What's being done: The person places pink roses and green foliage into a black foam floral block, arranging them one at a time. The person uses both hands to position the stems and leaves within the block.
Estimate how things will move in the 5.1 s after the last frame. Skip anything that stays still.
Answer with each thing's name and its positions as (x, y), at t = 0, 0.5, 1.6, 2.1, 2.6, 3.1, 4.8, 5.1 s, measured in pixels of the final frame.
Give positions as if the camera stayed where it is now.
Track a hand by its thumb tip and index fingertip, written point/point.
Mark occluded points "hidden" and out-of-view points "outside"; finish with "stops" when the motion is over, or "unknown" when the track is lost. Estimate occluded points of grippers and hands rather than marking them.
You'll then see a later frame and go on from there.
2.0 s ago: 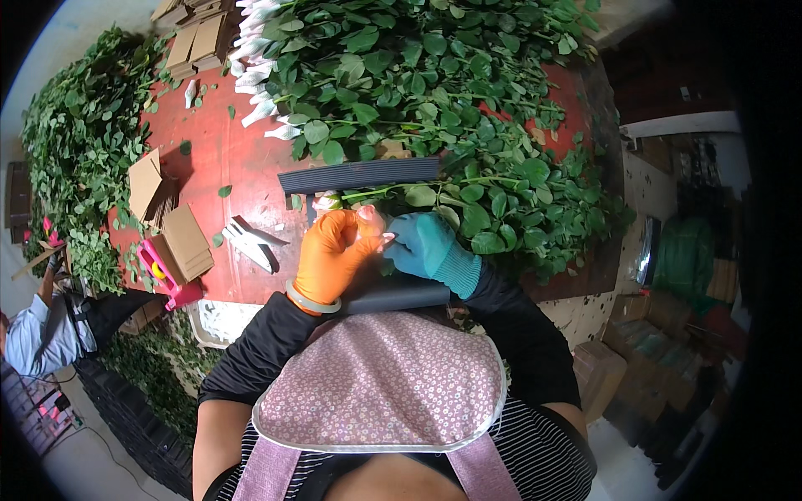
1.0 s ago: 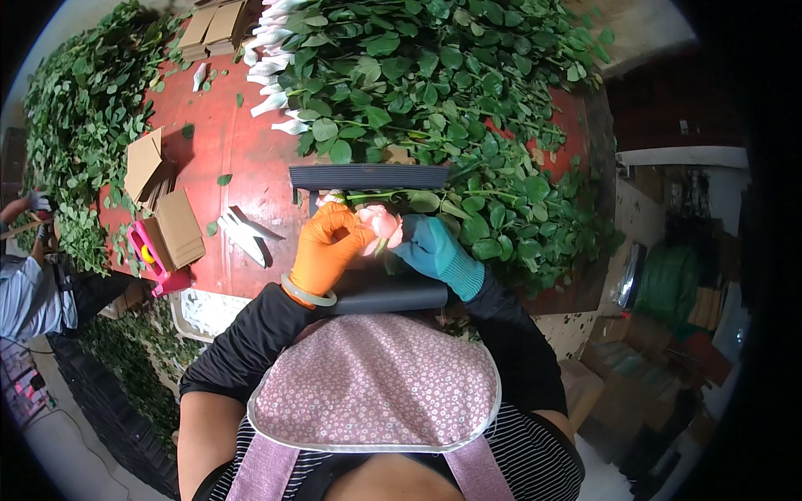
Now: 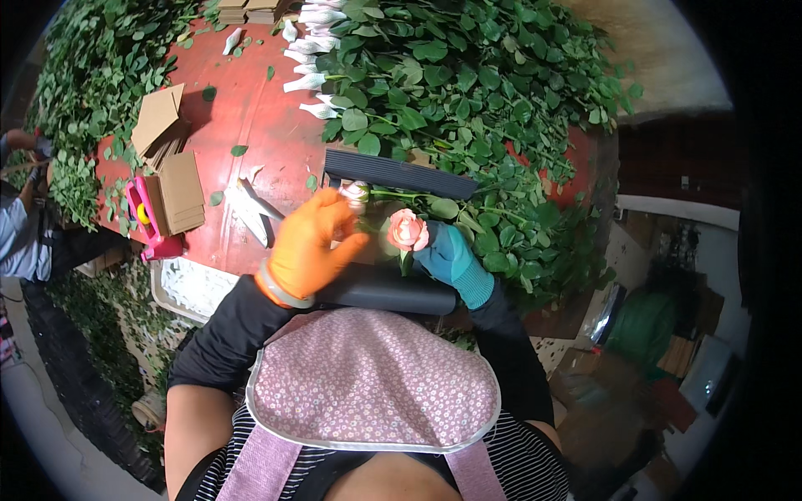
open pink rose with leafy stem: (406, 232) (413, 229) (419, 216) (411, 218) (394, 252) (410, 267) (635, 444) (545, 430)
curled pink rose petal: hidden hidden (414, 243) (271, 211) (278, 173) stops
left hand: (360, 241)/(353, 228) (410, 242)/(396, 227) (404, 248)/(400, 242) (273, 215)/(269, 206) (342, 255)/(361, 226) (368, 235)/(382, 227) (359, 221)/(370, 218) (359, 221)/(372, 216)
right hand: (407, 245)/(407, 233) (412, 243)/(404, 231) (423, 233)/(417, 224) (416, 232)/(407, 224) (419, 257)/(407, 236) (421, 266)/(408, 244) (635, 483)/(637, 480) (568, 417)/(573, 412)

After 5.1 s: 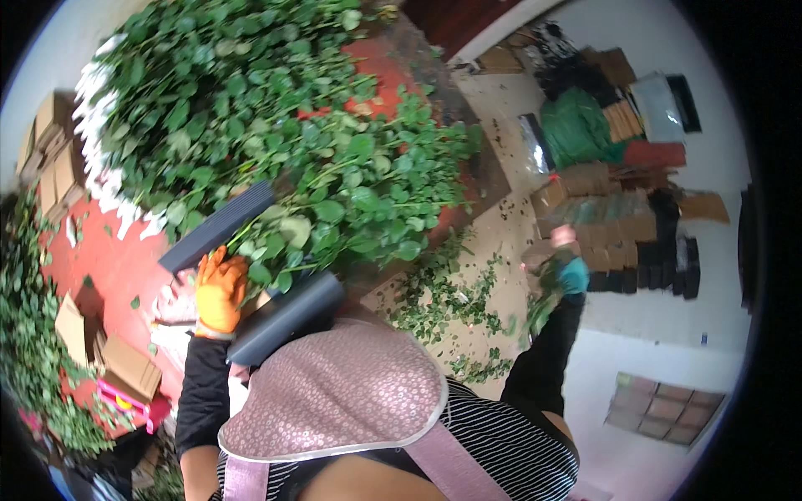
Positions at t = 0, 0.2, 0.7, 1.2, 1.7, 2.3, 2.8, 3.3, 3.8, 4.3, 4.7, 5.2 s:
small pink rosebud with stem: hidden hidden hidden (248, 288) (249, 285) (251, 312) (245, 320) (249, 318) (254, 316) stops
left hand: (236, 279)/(239, 269) (234, 282)/(239, 270) (242, 285)/(245, 272) (233, 306)/(230, 278) (237, 295)/(234, 273) (245, 320)/(247, 303) (225, 322)/(229, 306) (250, 327)/(258, 309) (247, 316)/(245, 307) (255, 322)/(249, 313) (243, 322)/(235, 313) (241, 338)/(252, 319)
right hand: (560, 251)/(559, 244) (436, 262)/(431, 257) (460, 192)/(451, 179) (319, 258)/(312, 247) (355, 259)/(327, 241) (315, 260)/(303, 252) (264, 300)/(273, 293) (251, 290)/(246, 282) (270, 309)/(279, 297) (270, 303)/(279, 293) (272, 299)/(276, 293) (272, 298)/(277, 294)

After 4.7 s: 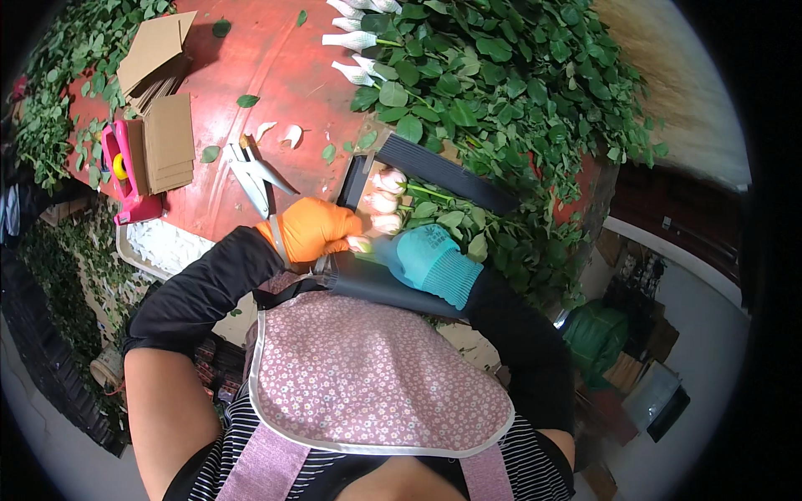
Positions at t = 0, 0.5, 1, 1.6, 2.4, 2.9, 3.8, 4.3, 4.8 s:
small pink rosebud with stem: (361, 244) (367, 248) (374, 253) (356, 246) (355, 246) (359, 246) (372, 251) (379, 253) hidden
left hand: (348, 244)/(353, 231) (337, 258)/(367, 257) (335, 252)/(361, 256) (333, 227)/(355, 216) (317, 212)/(333, 210) (320, 234)/(349, 233) (344, 259)/(374, 262) (349, 260)/(371, 262) (360, 253)/(380, 228)
right hand: (390, 255)/(393, 253) (393, 256)/(392, 254) (406, 255)/(417, 241) (384, 261)/(384, 251) (388, 257)/(393, 257) (392, 256)/(394, 256) (392, 255)/(396, 253) (402, 233)/(406, 227) (394, 245)/(396, 241)

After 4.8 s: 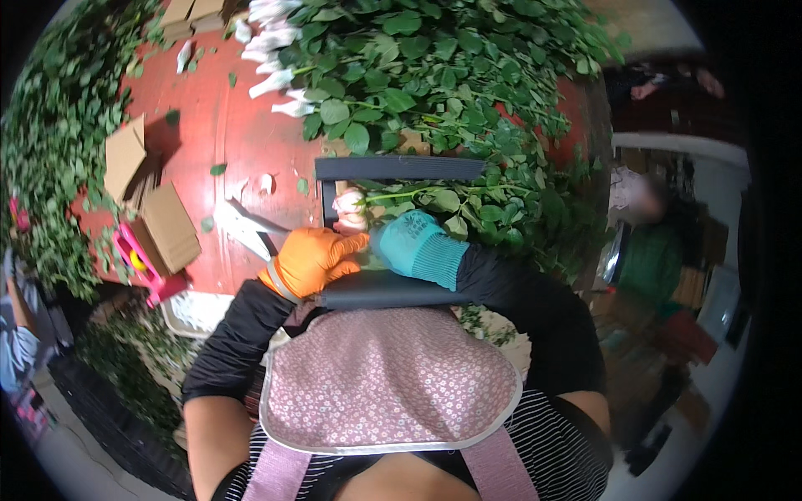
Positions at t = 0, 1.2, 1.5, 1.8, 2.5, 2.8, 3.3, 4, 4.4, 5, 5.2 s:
leafy rose with white net sleeve: hidden hidden hidden hidden (332, 96) (357, 142) (352, 148) stops
pink rosebud with leafy stem: hidden hidden hidden hidden hidden hidden hidden (372, 84) (398, 203) (388, 197) (379, 193)
white net bud sleeve: hidden hidden hidden hidden hidden hidden hidden (275, 87) (315, 220) (344, 193) (349, 188)
left hand: (354, 267)/(363, 238) (335, 254)/(357, 240) (344, 247)/(361, 225) (348, 249)/(357, 229) (343, 250)/(353, 227) (343, 247)/(353, 225) (351, 251)/(360, 228) (352, 248)/(361, 225) (350, 249)/(362, 223) (355, 246)/(367, 221) (354, 242)/(369, 218)
right hand: (389, 248)/(391, 242) (382, 215)/(378, 202) (378, 215)/(379, 209) (388, 224)/(390, 211) (407, 108)/(394, 92) (418, 150)/(405, 134) (415, 105)/(398, 79) (470, 93)/(453, 77) (493, 194)/(479, 177) (421, 220)/(408, 189) (401, 202)/(394, 178)

